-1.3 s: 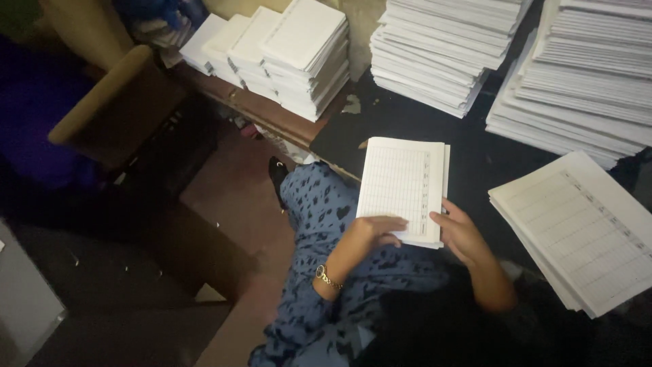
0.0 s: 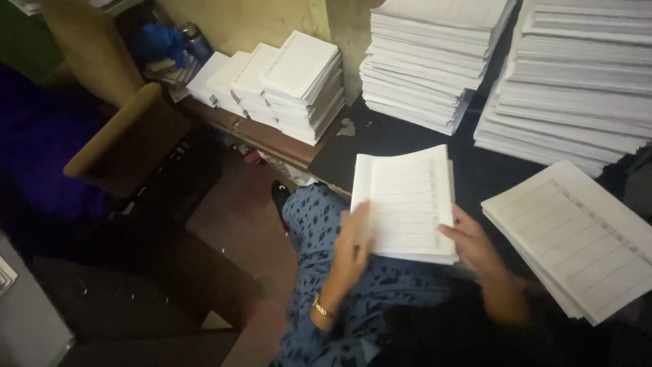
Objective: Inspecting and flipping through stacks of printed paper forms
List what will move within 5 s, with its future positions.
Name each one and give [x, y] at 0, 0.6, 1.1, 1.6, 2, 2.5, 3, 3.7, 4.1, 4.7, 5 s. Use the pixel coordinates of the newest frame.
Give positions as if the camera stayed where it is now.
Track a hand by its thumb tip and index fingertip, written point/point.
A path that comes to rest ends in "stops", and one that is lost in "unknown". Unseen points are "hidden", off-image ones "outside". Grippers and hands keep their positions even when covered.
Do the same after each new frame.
small stack of printed paper forms: [405, 204] [400, 207] [442, 199] [476, 189] [402, 207] [404, 207] [401, 208] [417, 199] [453, 192] [402, 207] [401, 207]
left hand: [370, 241]/[375, 210] [400, 237]/[399, 235] [333, 221]/[335, 230] [398, 253]/[391, 241] [413, 269]/[413, 236] [367, 226]/[365, 227] [380, 230]/[370, 228] [347, 233]/[353, 230] [402, 270]/[393, 232] [403, 257]/[405, 228] [378, 228]/[376, 226]
right hand: [440, 226]/[445, 199] [446, 214]/[438, 203] [477, 231]/[478, 197] [509, 225]/[507, 190] [432, 232]/[434, 207] [432, 230]/[438, 204] [431, 230]/[438, 204] [457, 224]/[463, 195] [484, 223]/[482, 190] [436, 224]/[442, 203] [442, 218]/[441, 204]

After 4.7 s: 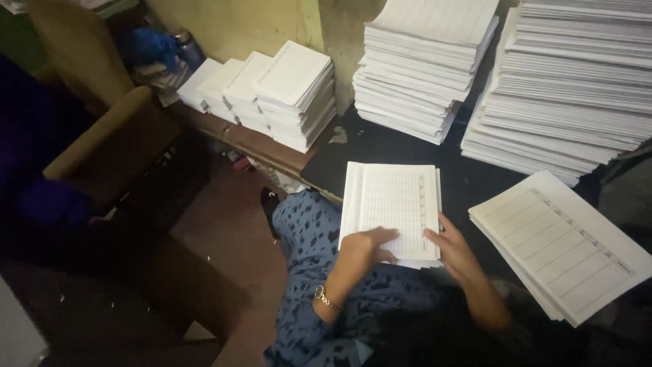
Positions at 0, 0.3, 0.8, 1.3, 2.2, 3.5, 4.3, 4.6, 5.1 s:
small stack of printed paper forms: [394, 212] [393, 212] [426, 203] [398, 208] [392, 212] [393, 212] [391, 211] [393, 214] [449, 201]
left hand: [395, 261]/[397, 233] [371, 232]/[369, 230] [345, 251]/[354, 226] [393, 261]/[379, 222] [382, 238]/[376, 235] [383, 253]/[373, 224] [383, 240]/[375, 238] [374, 240]/[366, 228] [353, 252]/[366, 223]
right hand: [426, 230]/[432, 210] [432, 224]/[431, 210] [462, 229]/[462, 204] [435, 230]/[437, 203] [443, 215]/[426, 206] [423, 231]/[427, 207] [442, 215]/[427, 207] [438, 218]/[426, 206] [479, 230]/[481, 191]

